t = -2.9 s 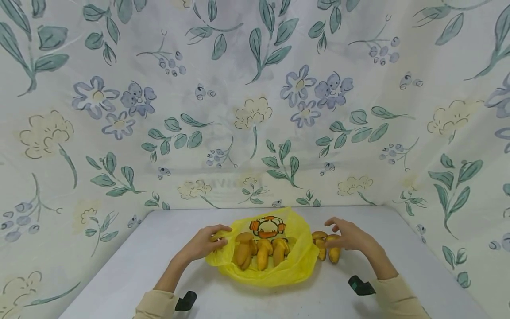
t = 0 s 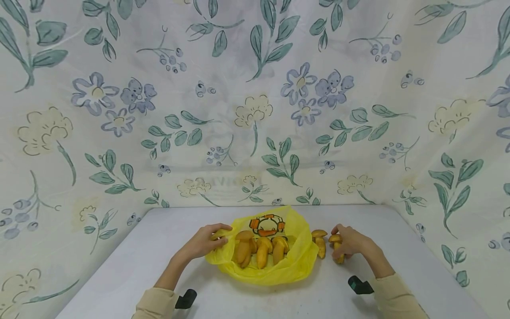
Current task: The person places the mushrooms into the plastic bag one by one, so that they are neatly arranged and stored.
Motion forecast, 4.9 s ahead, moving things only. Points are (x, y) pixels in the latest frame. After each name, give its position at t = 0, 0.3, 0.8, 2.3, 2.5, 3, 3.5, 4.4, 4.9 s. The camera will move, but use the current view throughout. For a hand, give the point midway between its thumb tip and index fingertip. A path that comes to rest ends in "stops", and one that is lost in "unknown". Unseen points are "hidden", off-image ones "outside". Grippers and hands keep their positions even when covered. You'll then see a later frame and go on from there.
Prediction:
yellow-brown mushroom: (337, 248) (339, 247) (340, 243) (327, 232) (325, 231) (317, 226) (307, 222) (287, 227) (276, 233)
right hand: (318, 244) (319, 243) (321, 239) (307, 229) (306, 228) (298, 223) (288, 219) (268, 224) (258, 230)

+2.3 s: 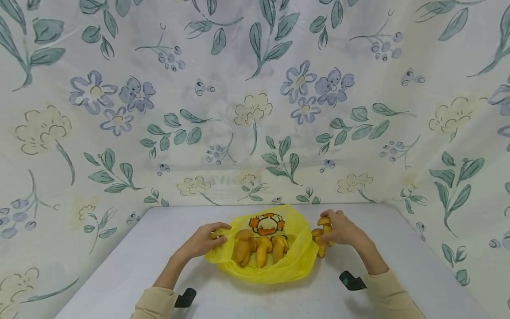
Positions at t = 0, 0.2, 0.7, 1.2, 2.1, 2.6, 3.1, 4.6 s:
yellow-brown mushroom: (327, 231) (325, 230) (317, 225) (307, 221) (287, 226) (276, 232) (266, 238) (262, 243)
right hand: (307, 228) (305, 227) (298, 222) (288, 218) (268, 223) (257, 229) (248, 232) (245, 235)

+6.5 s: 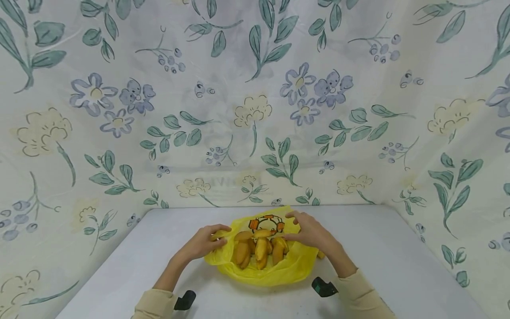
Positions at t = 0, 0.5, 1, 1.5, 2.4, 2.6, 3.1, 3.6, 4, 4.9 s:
yellow-brown mushroom: (320, 253) (320, 253) (320, 253) (320, 253) (319, 244) stops
right hand: (271, 225) (284, 223) (295, 222) (300, 227) (302, 236) stops

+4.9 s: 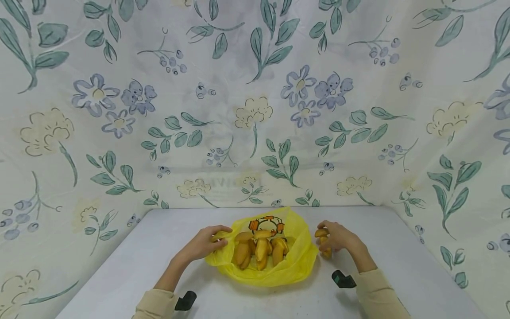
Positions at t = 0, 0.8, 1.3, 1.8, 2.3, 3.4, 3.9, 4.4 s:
yellow-brown mushroom: (324, 243) (322, 234) (317, 230) (308, 231) (298, 233) (282, 238) (280, 241) (278, 243)
right hand: (305, 237) (303, 230) (299, 226) (289, 227) (279, 229) (264, 233) (262, 235) (261, 236)

